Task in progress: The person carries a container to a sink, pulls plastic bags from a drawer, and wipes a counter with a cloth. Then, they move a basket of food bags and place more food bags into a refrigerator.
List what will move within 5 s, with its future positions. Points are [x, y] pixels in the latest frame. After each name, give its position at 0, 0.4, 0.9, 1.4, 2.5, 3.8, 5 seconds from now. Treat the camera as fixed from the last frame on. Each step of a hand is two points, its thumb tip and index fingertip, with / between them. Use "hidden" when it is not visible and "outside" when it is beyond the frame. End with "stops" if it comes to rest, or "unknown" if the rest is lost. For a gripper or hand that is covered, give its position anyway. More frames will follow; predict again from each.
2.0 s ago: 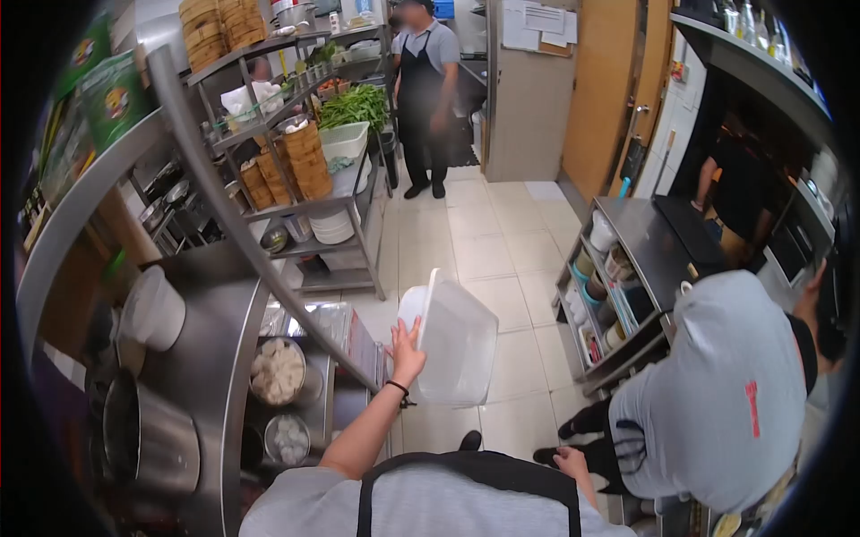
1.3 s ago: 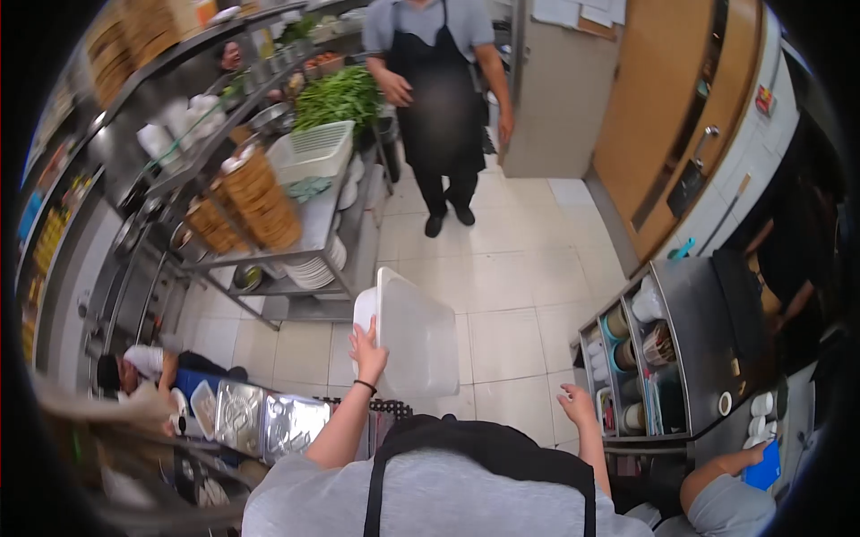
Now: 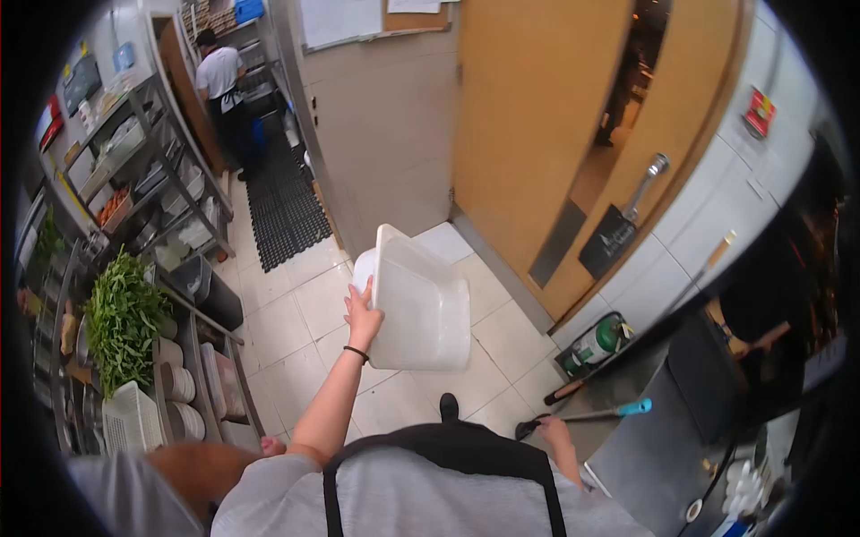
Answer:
white plastic container: [414, 303] [336, 286] [248, 262] [232, 213] [238, 106] [331, 97] [288, 71]
left hand: [378, 317]/[371, 279] [303, 294]/[282, 272] [221, 264]/[205, 256] [206, 211]/[200, 207] [219, 106]/[217, 103] [310, 92]/[310, 96] [310, 160]/[304, 167]
right hand: [537, 425]/[541, 418] [477, 293]/[478, 285] [347, 233]/[348, 229] [305, 190]/[307, 189] [269, 101]/[271, 99] [282, 101]/[287, 101] [230, 219]/[230, 227]

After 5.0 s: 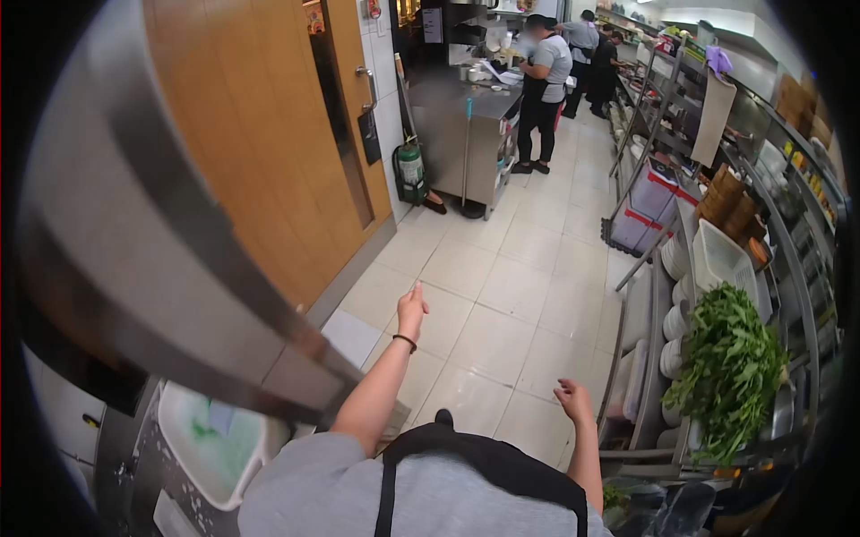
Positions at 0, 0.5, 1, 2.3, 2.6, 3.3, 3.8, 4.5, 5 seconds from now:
wooden door with narrow window: [255, 148] [255, 148] [255, 148] [328, 112] [387, 188] [270, 229] [225, 247] [193, 202] [192, 208]
left hand: [418, 285]/[427, 299] [444, 179]/[444, 184] [399, 121]/[399, 120] [428, 82]/[426, 88] [444, 160]/[441, 169] [365, 220]/[366, 224] [351, 241]/[355, 245] [244, 231]/[242, 236] [253, 258]/[256, 262]
right hand: [556, 387]/[560, 378] [582, 413]/[583, 417] [595, 209]/[595, 210] [447, 138]/[443, 140] [439, 158]/[437, 160] [372, 172]/[372, 173] [308, 180]/[307, 182] [257, 197]/[258, 197] [210, 243]/[210, 246]

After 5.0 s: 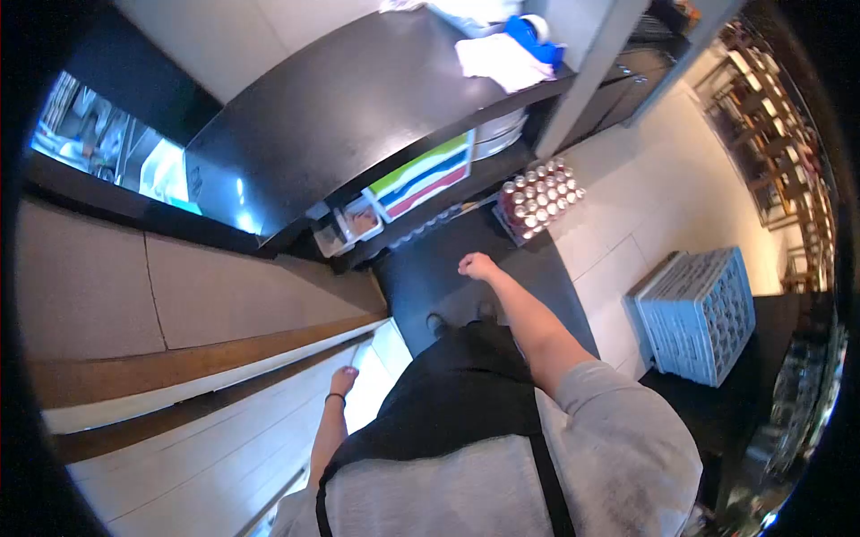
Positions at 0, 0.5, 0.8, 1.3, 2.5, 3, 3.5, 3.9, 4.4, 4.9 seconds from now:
red plastic drawer: [427, 192] [427, 192] [428, 193] [439, 208] stops
green plastic drawer: [418, 166] hidden hidden hidden hidden hidden hidden hidden hidden [440, 191]
clear plastic bags with blue print: hidden hidden hidden [433, 201] [427, 235] [439, 206] [535, 231] [493, 242] [419, 294] [397, 318]
left hand: [356, 368]/[354, 368] [400, 356]/[396, 355] [407, 355]/[404, 356] [411, 332]/[407, 333] [418, 241]/[420, 240] [420, 231]/[421, 228] [412, 208]/[403, 201] [483, 256]/[470, 216] [417, 306]/[407, 296] [395, 322]/[383, 312]
right hand: [457, 268]/[460, 264] [424, 194]/[426, 186] [425, 195]/[425, 184] [435, 221]/[437, 219] [438, 222]/[436, 217] [470, 185]/[468, 182] [568, 256]/[566, 255] [483, 246]/[479, 245] [432, 145]/[424, 148] [467, 223]/[464, 209]

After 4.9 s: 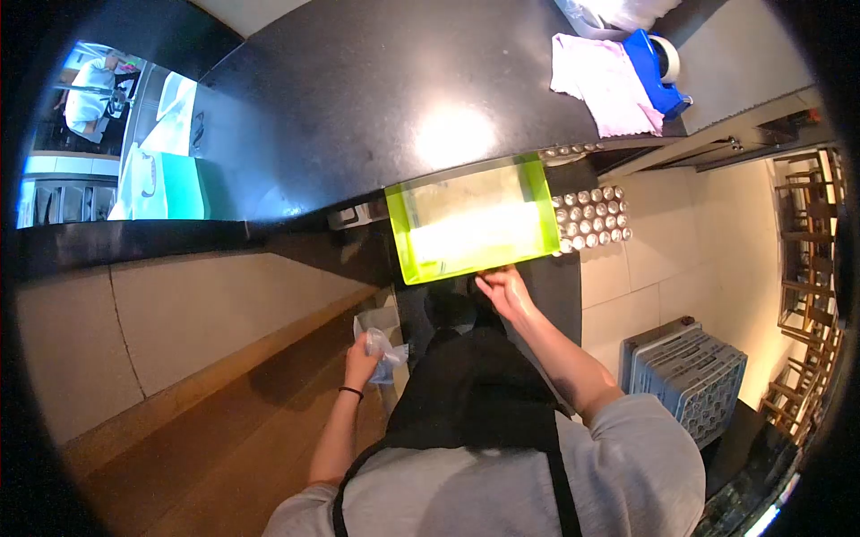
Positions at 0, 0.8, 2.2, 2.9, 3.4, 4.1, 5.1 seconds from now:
wooden door with narrow window: [228, 443] [228, 443] [228, 443] [228, 443] [228, 443] [228, 443] [239, 524]
red plastic drawer: [469, 215] [469, 215] [469, 215] [469, 215] [465, 212] [381, 345] hidden
green plastic drawer: [473, 219] hidden hidden hidden hidden [380, 313] hidden
blue plastic drawer: hidden hidden [465, 203] [458, 185] [434, 229] [379, 329] hidden
clear plastic bags with blue print: [383, 352] [380, 350] [404, 251] [373, 373] [388, 396] outside outside
left hand: [382, 348]/[373, 332] [378, 354]/[369, 339] [438, 260]/[448, 246] [384, 389]/[383, 387] [386, 421]/[388, 417] outside outside
right hand: [489, 273]/[493, 251] [458, 180]/[458, 172] [479, 240]/[481, 229] [476, 197]/[473, 190] [468, 231]/[463, 227] [313, 432]/[297, 425] [293, 532]/[269, 535]

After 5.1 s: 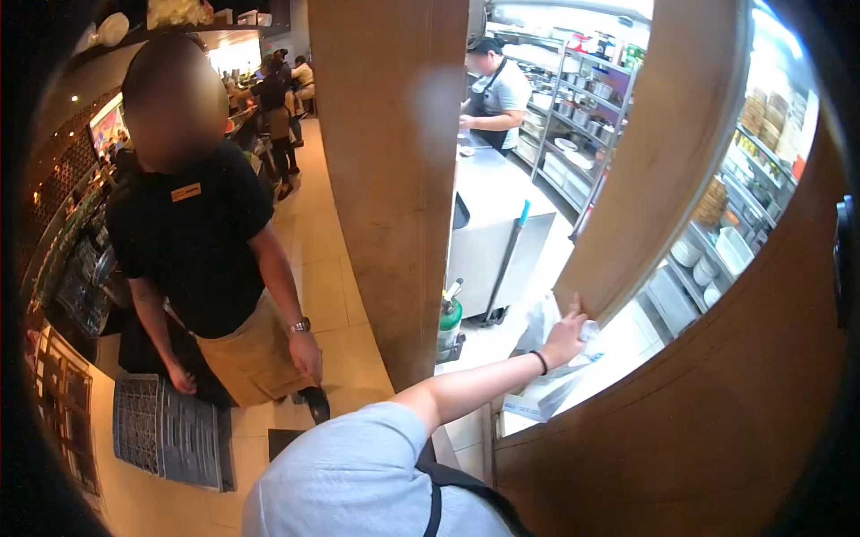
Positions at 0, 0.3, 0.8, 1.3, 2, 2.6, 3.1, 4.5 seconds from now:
wooden door with narrow window: [685, 349] [703, 379] [744, 367] [736, 317] hidden hidden hidden hidden
clear plastic bags with blue print: [551, 365] [583, 360] [570, 321] [626, 248] [623, 190] [615, 150] [584, 128] [509, 92]
left hand: [586, 331]/[585, 314] [603, 328]/[606, 318] [567, 297]/[568, 296] [628, 235]/[635, 235] [599, 191]/[601, 192] [614, 146]/[617, 144] [582, 125]/[582, 123] [504, 90]/[503, 89]
right hand: [587, 518]/[626, 532] [558, 495]/[597, 494] [615, 334]/[630, 319] [645, 263]/[647, 260] [642, 183]/[642, 187] [618, 148]/[617, 145] [584, 124]/[585, 126] [515, 88]/[514, 88]

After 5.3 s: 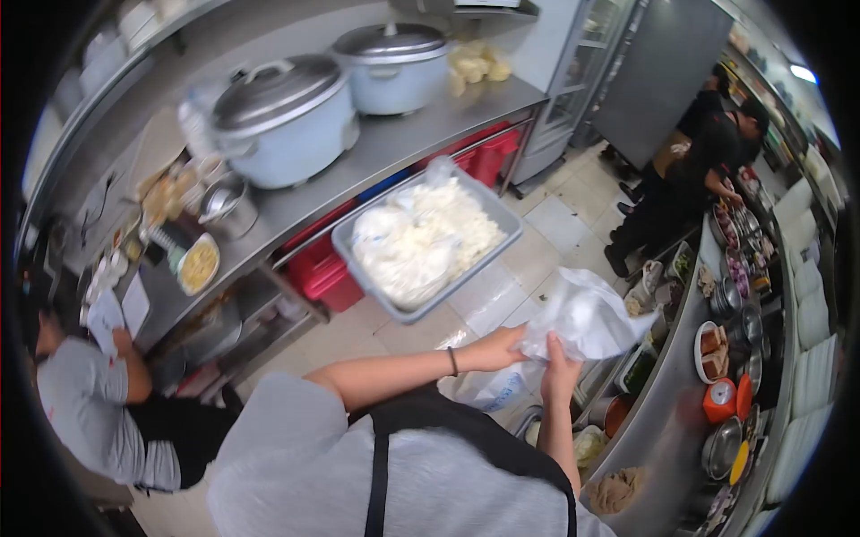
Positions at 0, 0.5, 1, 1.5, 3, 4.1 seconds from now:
clear plastic bags with blue print: [571, 329] [630, 271] [574, 157] [557, 118] [491, 64] [498, 50]
left hand: [531, 356]/[540, 322] [615, 254]/[617, 254] [580, 161]/[576, 165] [566, 126]/[559, 126] [479, 37]/[474, 39] [485, 82]/[478, 88]
right hand: [551, 334]/[563, 321] [655, 270]/[655, 268] [647, 181]/[644, 181] [626, 149]/[623, 150] [594, 115]/[595, 115] [556, 97]/[553, 95]

